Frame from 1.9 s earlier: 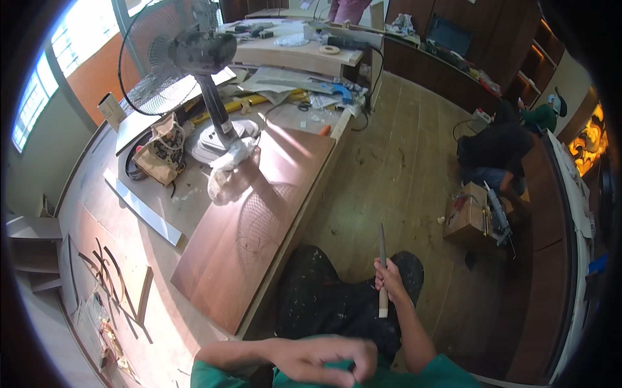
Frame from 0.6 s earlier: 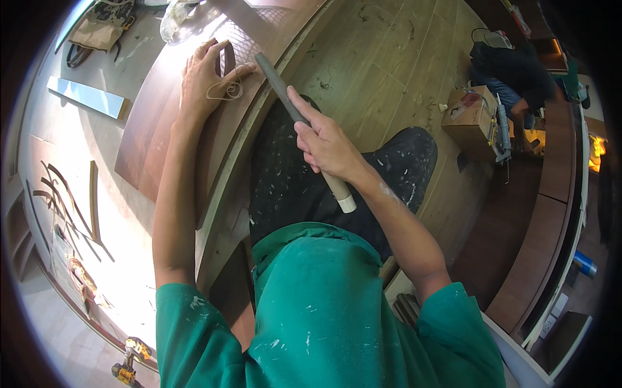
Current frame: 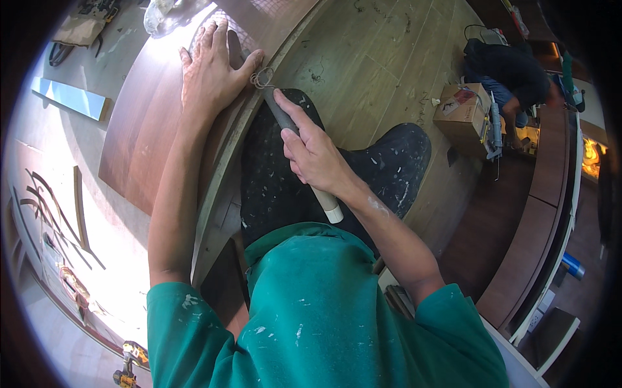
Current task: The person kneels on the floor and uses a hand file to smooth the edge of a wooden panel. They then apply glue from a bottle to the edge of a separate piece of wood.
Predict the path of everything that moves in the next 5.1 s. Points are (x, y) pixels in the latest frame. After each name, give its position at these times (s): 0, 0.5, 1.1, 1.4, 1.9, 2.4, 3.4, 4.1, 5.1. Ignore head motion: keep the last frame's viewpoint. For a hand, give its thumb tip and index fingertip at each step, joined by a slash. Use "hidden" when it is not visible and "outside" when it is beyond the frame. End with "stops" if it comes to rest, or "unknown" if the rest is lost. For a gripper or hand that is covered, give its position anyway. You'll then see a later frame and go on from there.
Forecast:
metal hand file: (295, 144) (275, 129) (261, 142) (274, 161) (252, 159) (251, 181) (255, 204) (319, 153) (321, 127)
large reddish-brown wooden panel: (212, 70) (205, 62) (202, 64) (206, 60) (198, 67) (202, 67) (202, 75) (224, 56) (241, 27)
left hand: (259, 55)/(221, 21) (243, 41)/(210, 12) (231, 57)/(198, 27) (229, 82)/(191, 48) (213, 77)/(179, 48) (207, 92)/(180, 61) (202, 142)/(160, 107) (131, 186)/(131, 184) (209, 68)/(193, 55)
right hand: (286, 135)/(279, 96) (266, 123)/(258, 86) (255, 145)/(249, 108) (271, 164)/(260, 122) (250, 160)/(239, 120) (249, 184)/(242, 138) (256, 213)/(238, 174) (311, 163)/(308, 115) (312, 124)/(310, 84)

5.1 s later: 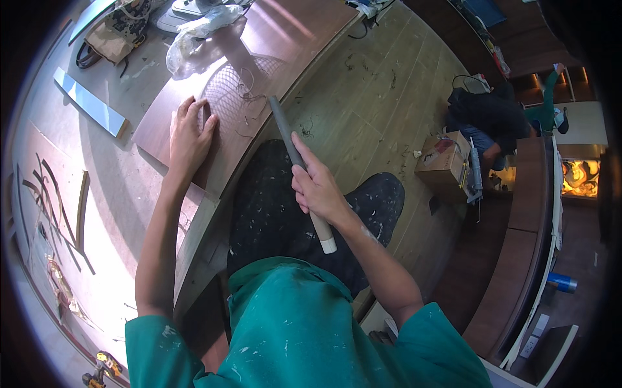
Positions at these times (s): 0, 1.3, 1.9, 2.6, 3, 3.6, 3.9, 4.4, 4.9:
metal hand file: (301, 175) (283, 177) (280, 178) (282, 176) (280, 174) (272, 186) (252, 186) (262, 204) (255, 214)
large reddish-brown wooden panel: (243, 82) (231, 91) (233, 91) (232, 91) (230, 93) (234, 91) (235, 93) (229, 98) (226, 99)
left hand: (214, 115)/(203, 100) (227, 115)/(235, 101) (231, 109)/(221, 89) (262, 122)/(216, 81) (255, 119)/(217, 83) (243, 132)/(188, 94) (230, 123)/(177, 93) (232, 144)/(190, 102) (227, 157)/(183, 124)
right hand: (294, 171)/(295, 137) (277, 179)/(271, 144) (275, 180)/(272, 145) (277, 180)/(272, 148) (277, 178)/(272, 146) (268, 189)/(260, 154) (247, 184)/(239, 148) (259, 210)/(252, 174) (256, 223)/(247, 188)

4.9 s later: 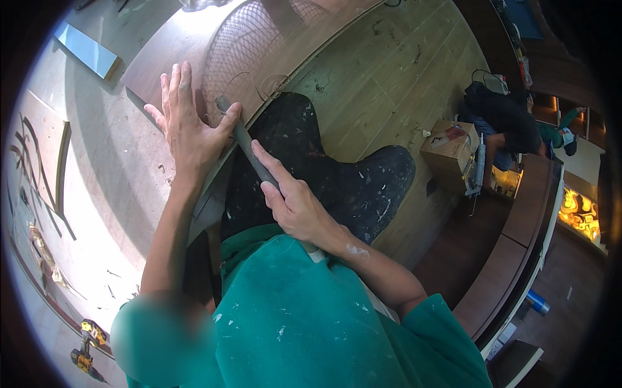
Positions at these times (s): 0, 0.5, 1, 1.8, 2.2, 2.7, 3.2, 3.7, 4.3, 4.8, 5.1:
metal hand file: (266, 178) (251, 179) (242, 192) (301, 170) (296, 168) (287, 169) (286, 172) (321, 165) (364, 170) (399, 169) (415, 157)
large reddish-brown wooden panel: (251, 37) (250, 32) (248, 34) (268, 27) (268, 29) (262, 32) (259, 32) (262, 36) (281, 18) (305, 11) outside
left hand: (239, 105)/(190, 62) (217, 102)/(178, 62) (205, 106)/(174, 69) (227, 93)/(224, 64) (266, 89)/(227, 47) (255, 87)/(223, 47) (244, 88)/(228, 48) (214, 78)/(199, 49) (304, 138)/(296, 77) (323, 66)/(337, 26) (309, 46)/(326, 18)
right hand: (266, 188)/(259, 145) (252, 185)/(241, 141) (241, 200)/(232, 156) (300, 182)/(292, 139) (294, 181)/(287, 138) (285, 180)/(277, 140) (284, 183)/(275, 143) (320, 185)/(319, 144) (352, 171)/(372, 134) (394, 164)/(406, 139) (412, 149)/(420, 130)

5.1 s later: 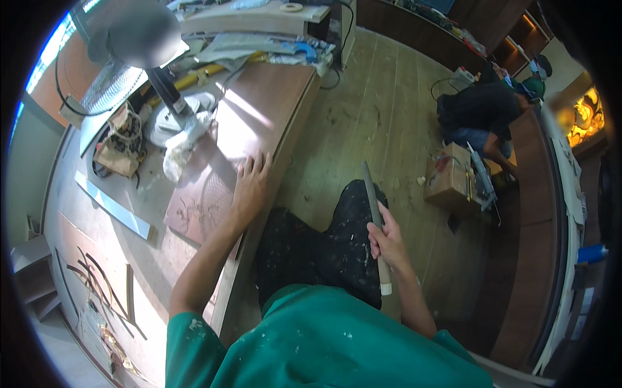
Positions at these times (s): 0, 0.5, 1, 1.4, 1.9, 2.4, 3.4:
metal hand file: (377, 227) (348, 159) (340, 115) (354, 113) (336, 129) stops
large reddish-brown wooden panel: (243, 150) (248, 131) (242, 140) (236, 149) (226, 169) stops
left hand: (267, 183)/(266, 156) (277, 155)/(258, 134) (310, 70)/(304, 67) (310, 73)/(303, 77) (306, 108)/(292, 100) (305, 119)/(293, 103) (306, 115)/(287, 97)
right hand: (366, 224)/(375, 201) (343, 155)/(343, 136) (329, 108)/(330, 94) (343, 111)/(341, 95) (329, 126)/(329, 116) (323, 128)/(335, 133) (321, 124)/(335, 133)

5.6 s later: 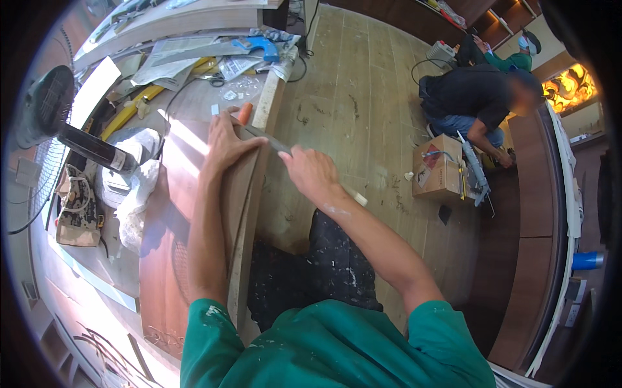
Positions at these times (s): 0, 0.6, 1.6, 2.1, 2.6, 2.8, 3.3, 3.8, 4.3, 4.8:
metal hand file: (301, 161) (321, 165) (299, 151) (300, 154) (297, 154) (298, 154) (297, 153) (297, 155) (289, 143) (291, 142)
left hand: (264, 142)/(236, 110) (253, 122)/(236, 106) (266, 138)/(240, 106) (267, 138)/(238, 105) (266, 137)/(220, 96) stops
right hand: (281, 154)/(298, 161) (307, 160)/(318, 163) (279, 144)/(295, 150) (278, 146)/(294, 152) (276, 144)/(291, 151) (278, 146)/(293, 153) (273, 141)/(288, 148) (273, 143)/(287, 150) (270, 138)/(284, 146) (272, 132)/(286, 139)

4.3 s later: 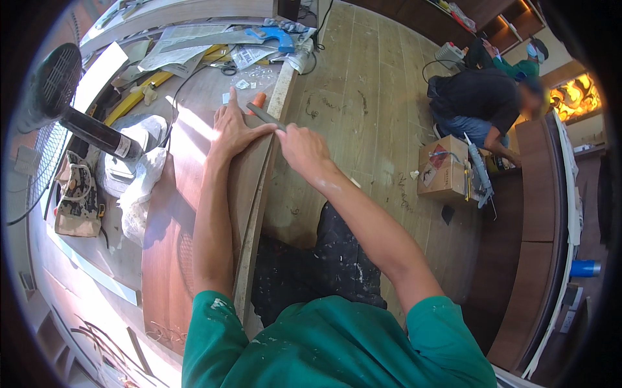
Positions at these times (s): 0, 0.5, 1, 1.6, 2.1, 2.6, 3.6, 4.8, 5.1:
metal hand file: (299, 141) (301, 139) (346, 176) (340, 213) (304, 177) (285, 204) (283, 177) (295, 175) (312, 148)
large reddish-brown wooden panel: (195, 213) (195, 213) (195, 213) (186, 218) (195, 234) (188, 241) (189, 239) (198, 254) (199, 250)
left hand: (275, 130)/(228, 92) (275, 133)/(228, 92) (280, 132)/(268, 116) (257, 105)/(241, 91) (225, 256)/(197, 238) (228, 264)/(194, 242) outside/(444, 383) (180, 258)/(160, 258) (179, 255)/(163, 255)
right hand: (281, 135)/(294, 144) (282, 129)/(296, 137) (340, 169)/(344, 179) (332, 214)/(331, 184) (289, 175)/(278, 147) (277, 184)/(268, 158) (279, 169)/(263, 145) (289, 169)/(272, 147) (295, 139)/(282, 117)

